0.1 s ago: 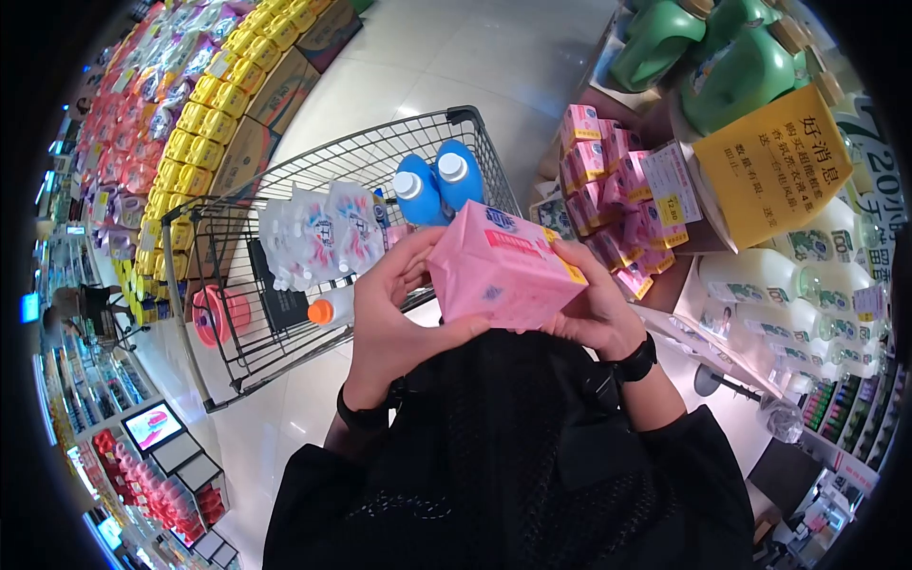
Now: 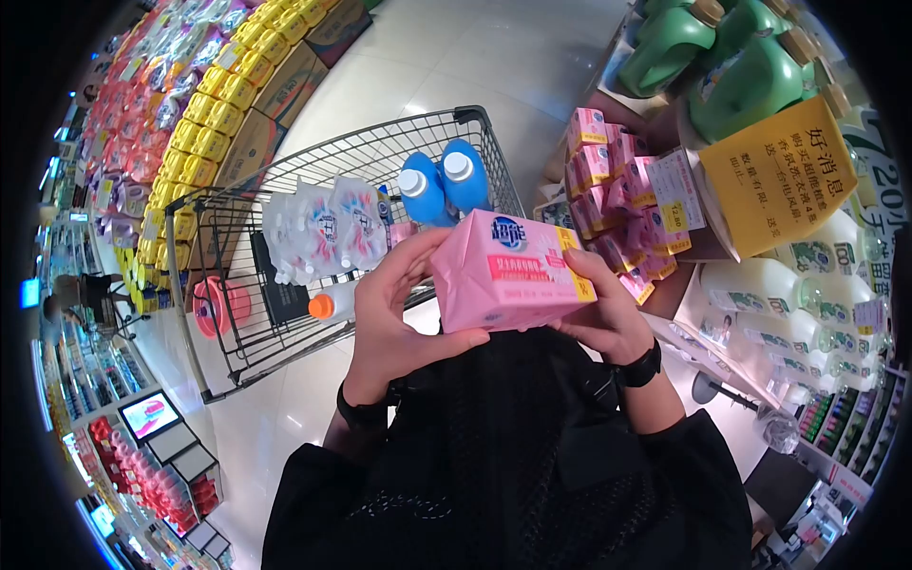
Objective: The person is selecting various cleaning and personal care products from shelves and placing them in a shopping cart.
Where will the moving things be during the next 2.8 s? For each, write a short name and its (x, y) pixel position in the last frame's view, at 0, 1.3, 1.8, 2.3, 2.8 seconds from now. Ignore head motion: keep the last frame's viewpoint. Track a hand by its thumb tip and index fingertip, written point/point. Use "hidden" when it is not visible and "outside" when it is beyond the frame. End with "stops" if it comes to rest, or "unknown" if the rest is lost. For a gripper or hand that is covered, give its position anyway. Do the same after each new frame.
pink laundry soap pack: (510, 272) (499, 301) (371, 230) (390, 237) (395, 236)
left hand: (485, 339)/(452, 233) (489, 321)/(469, 271) (325, 267)/(313, 257) (300, 333)/(301, 337) (299, 334)/(300, 337)
right hand: (576, 255)/(527, 256) (526, 312)/(504, 256) (365, 232)/(380, 191) (381, 231)/(398, 203) (384, 229)/(399, 214)

